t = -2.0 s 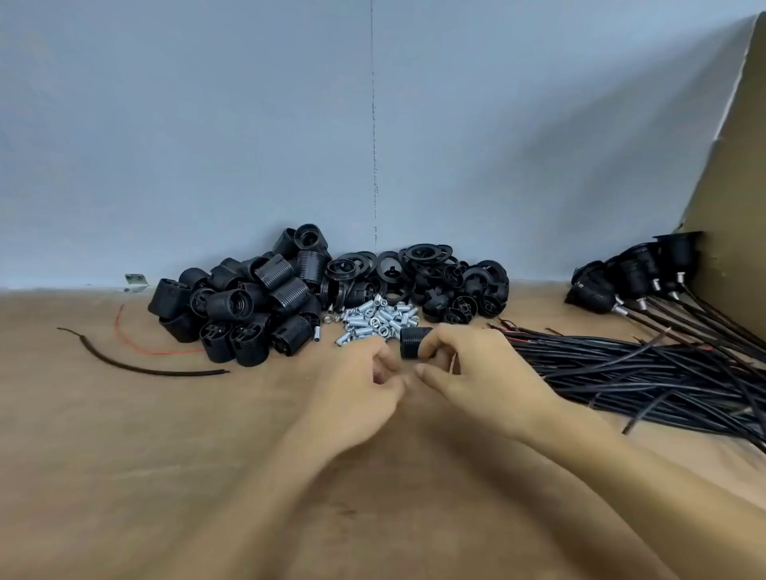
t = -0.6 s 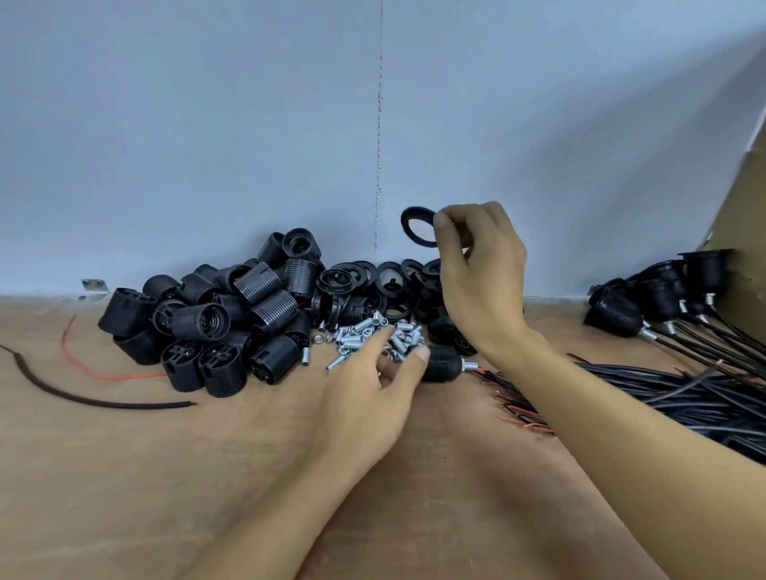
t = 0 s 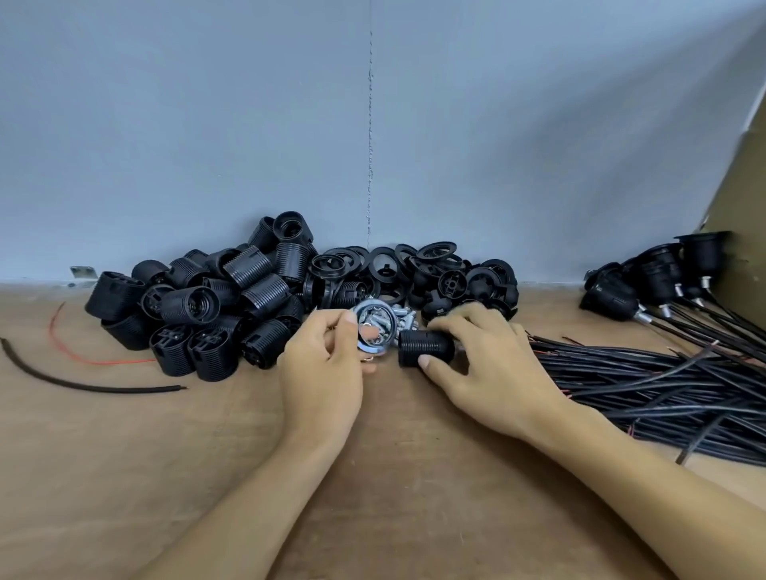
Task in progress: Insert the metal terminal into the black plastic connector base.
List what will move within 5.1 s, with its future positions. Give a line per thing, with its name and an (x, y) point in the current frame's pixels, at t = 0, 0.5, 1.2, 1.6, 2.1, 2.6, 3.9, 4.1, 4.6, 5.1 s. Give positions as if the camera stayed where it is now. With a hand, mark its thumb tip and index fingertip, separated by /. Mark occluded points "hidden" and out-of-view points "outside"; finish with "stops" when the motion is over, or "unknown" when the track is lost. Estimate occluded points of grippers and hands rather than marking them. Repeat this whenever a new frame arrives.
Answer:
black lamp socket with cable: (426, 348) (421, 327) (427, 330) (426, 328) (450, 312) (438, 331) (442, 327) (445, 326) (446, 331) (442, 333)
black plastic shade ring: (373, 325) (389, 321) (396, 318) (399, 317) (418, 302) (405, 321) (411, 316) (413, 315) (414, 317) (411, 321)
left hand: (344, 313)/(363, 316) (383, 325)/(390, 335) (389, 321)/(395, 335) (393, 324)/(396, 338) (410, 337)/(421, 334) (407, 322)/(422, 344) (413, 331)/(435, 314) (414, 331)/(437, 309) (427, 335)/(436, 312) (420, 334)/(429, 328)
right hand: (421, 353)/(425, 319) (421, 345)/(423, 305) (432, 350)/(426, 309) (441, 322)/(428, 318) (471, 285)/(443, 311) (452, 311)/(437, 321) (455, 315)/(435, 319) (456, 305)/(440, 337) (459, 298)/(432, 336) (432, 350)/(435, 319)

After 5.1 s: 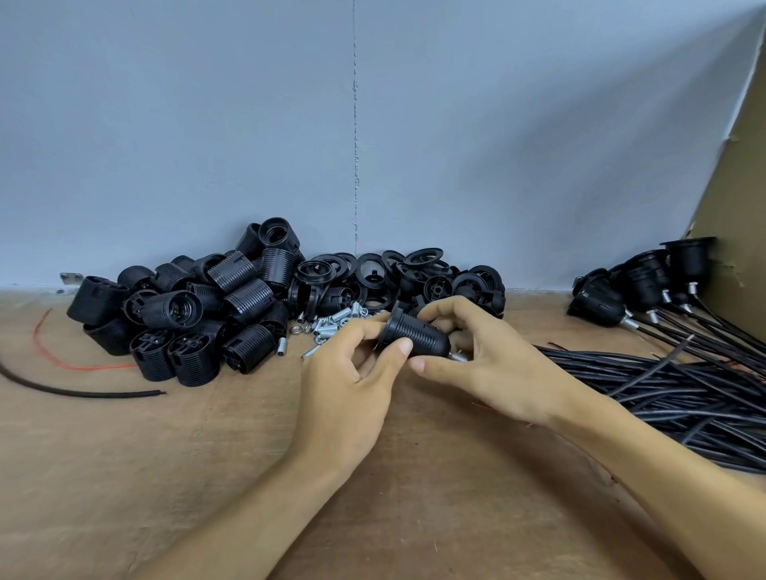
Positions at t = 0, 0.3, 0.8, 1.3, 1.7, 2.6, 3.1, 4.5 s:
black lamp socket with cable: (419, 336) (416, 343) (419, 348) (410, 349) (412, 344) (429, 303) (401, 285) (419, 324)
black plastic shade ring: (390, 325) (392, 326) (398, 326) (394, 322) (394, 323) (400, 296) (376, 283) (395, 325)
left hand: (400, 339)/(408, 332) (393, 335)/(405, 334) (394, 337)/(406, 334) (390, 337)/(402, 334) (388, 335)/(401, 336) (374, 325)/(373, 290) (368, 311)/(393, 299) (398, 364)/(389, 293)
right hand: (411, 355)/(415, 323) (405, 351)/(405, 335) (403, 369)/(408, 317) (411, 350)/(408, 311) (405, 361)/(408, 302) (431, 319)/(424, 264) (441, 301)/(404, 259) (440, 313)/(431, 298)

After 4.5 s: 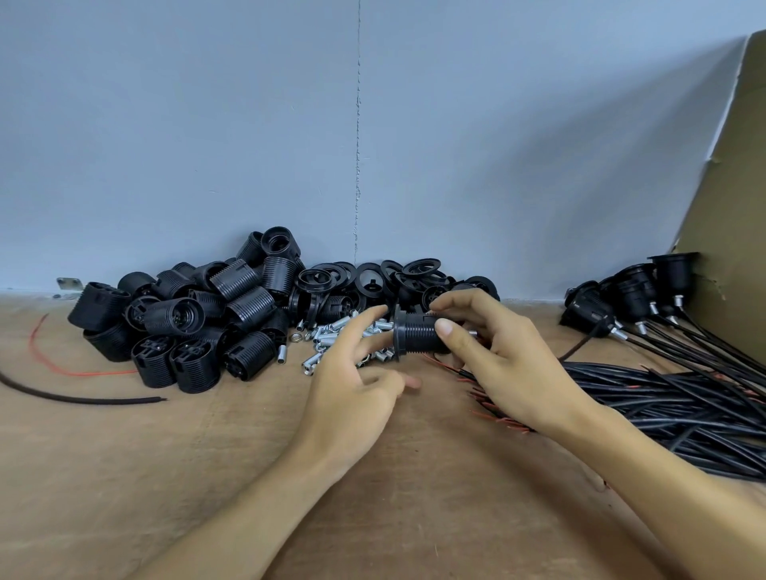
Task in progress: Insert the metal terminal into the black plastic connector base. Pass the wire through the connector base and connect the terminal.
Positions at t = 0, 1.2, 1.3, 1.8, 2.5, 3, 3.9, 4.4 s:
black lamp socket with cable: (421, 334) (381, 284) (374, 268) (491, 228) (582, 271) (568, 283) (539, 308) (539, 308)
black plastic shade ring: (397, 334) (358, 287) (349, 269) (468, 226) (566, 259) (554, 270) (531, 295) (531, 295)
left hand: (399, 372)/(390, 303) (396, 326)/(353, 264) (397, 325)/(360, 267) (415, 369)/(438, 364) (412, 368)/(432, 366) (412, 369)/(432, 364) (389, 381)/(402, 356) (349, 372)/(343, 340)
right hand: (440, 322)/(432, 308) (408, 291)/(397, 264) (396, 274)/(392, 247) (491, 236)/(513, 221) (579, 276)/(602, 278) (529, 276)/(533, 257) (416, 347)/(419, 333) (388, 377)/(381, 348)

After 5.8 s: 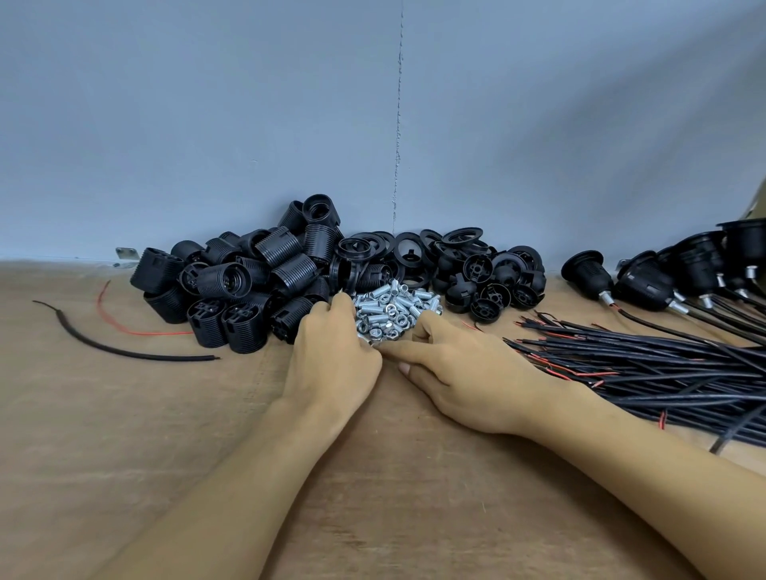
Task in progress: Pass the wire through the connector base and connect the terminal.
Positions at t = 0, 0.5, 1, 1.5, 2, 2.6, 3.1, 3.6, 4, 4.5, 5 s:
threaded metal terminal tube: hidden (366, 337) (363, 340) hidden hidden hidden (418, 350) (426, 306) (425, 310) stops
small metal nut: hidden (393, 350) (393, 350) (393, 350) (402, 355) (432, 322) (439, 314) (436, 306) (436, 310) stops
left hand: (347, 337)/(351, 315) (347, 329)/(355, 314) (373, 328)/(359, 329) (364, 332)/(359, 343) (370, 331)/(357, 341) (429, 324)/(428, 321) (432, 344)/(418, 342) (410, 306)/(419, 300) (413, 315)/(420, 304) (418, 313)/(429, 308) (415, 310)/(421, 315)
right hand: (397, 360)/(367, 336) (403, 361)/(381, 342) (403, 363)/(379, 339) (407, 360)/(387, 343) (409, 362)/(391, 348) (435, 326)/(420, 333) (442, 312)/(440, 318) (441, 306)/(437, 303) (440, 314)/(434, 305) stops

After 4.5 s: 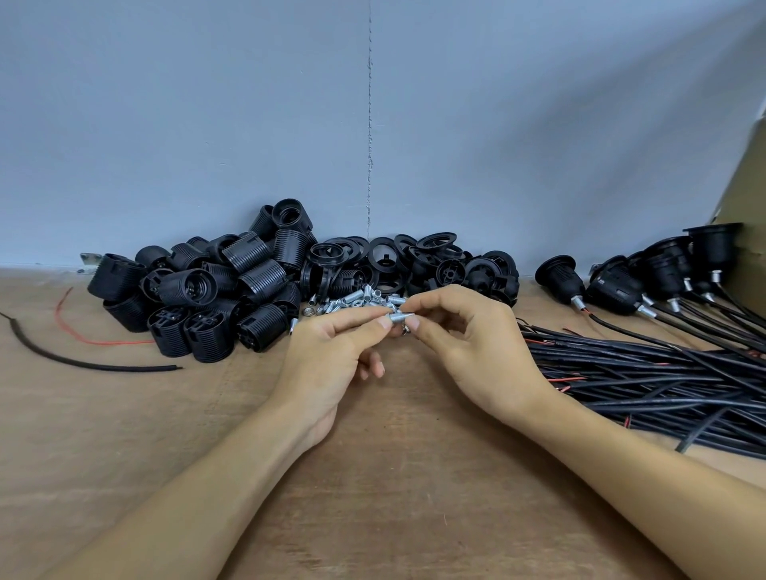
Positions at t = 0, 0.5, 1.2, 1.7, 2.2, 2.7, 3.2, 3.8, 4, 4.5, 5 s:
left hand: (386, 320)/(397, 314) (384, 316)/(390, 322) (393, 319)/(396, 312) (389, 301)/(402, 315) (398, 327)/(399, 308) stops
right hand: (410, 322)/(402, 312) (413, 321)/(402, 312) (410, 312)/(404, 310) (409, 314)/(402, 303) (411, 303)/(407, 316) (412, 300)/(412, 327) (407, 304)/(408, 329) (412, 297)/(411, 338) (406, 303)/(409, 337) (410, 298)/(412, 320) (415, 293)/(411, 336)

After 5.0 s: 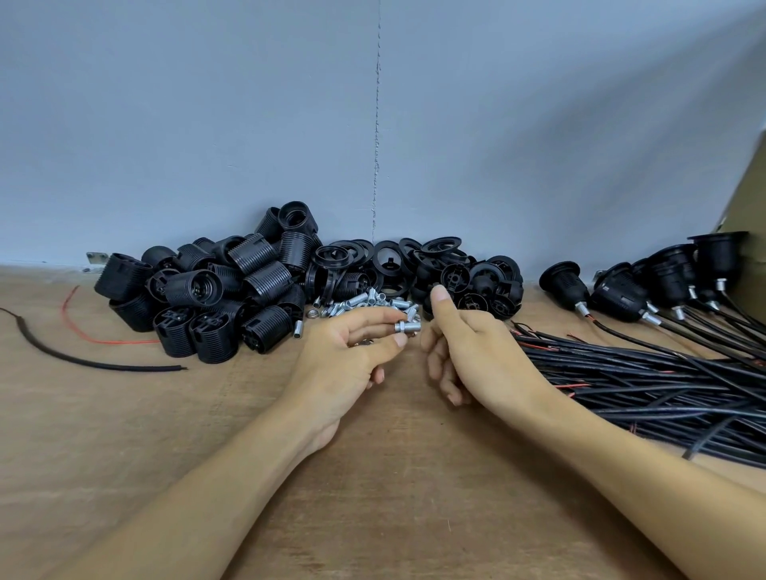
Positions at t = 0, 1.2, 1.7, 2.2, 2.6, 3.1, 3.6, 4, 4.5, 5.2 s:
black plastic connector base cap: hidden hidden hidden (462, 294) (451, 298) (452, 294) (441, 319) (414, 337) stops
black plastic connector base cap: hidden hidden hidden (465, 326) (465, 326) (465, 326) (465, 326) (465, 326) (452, 346) (471, 317)
left hand: (404, 336)/(406, 312) (409, 336)/(411, 324) (412, 333)/(411, 322) (412, 332)/(413, 324) (412, 333)/(414, 325) (411, 331)/(415, 325) (412, 330)/(416, 324) (412, 331)/(421, 323) (402, 330)/(411, 323) (396, 324)/(403, 320)
right hand: (420, 297)/(416, 340) (441, 308)/(442, 266) (443, 310)/(447, 298) (453, 283)/(459, 283) (461, 276)/(467, 279) (468, 270)/(467, 267) (439, 304)/(437, 283) (452, 271)/(443, 260) (441, 282)/(436, 279) (444, 286)/(434, 299)

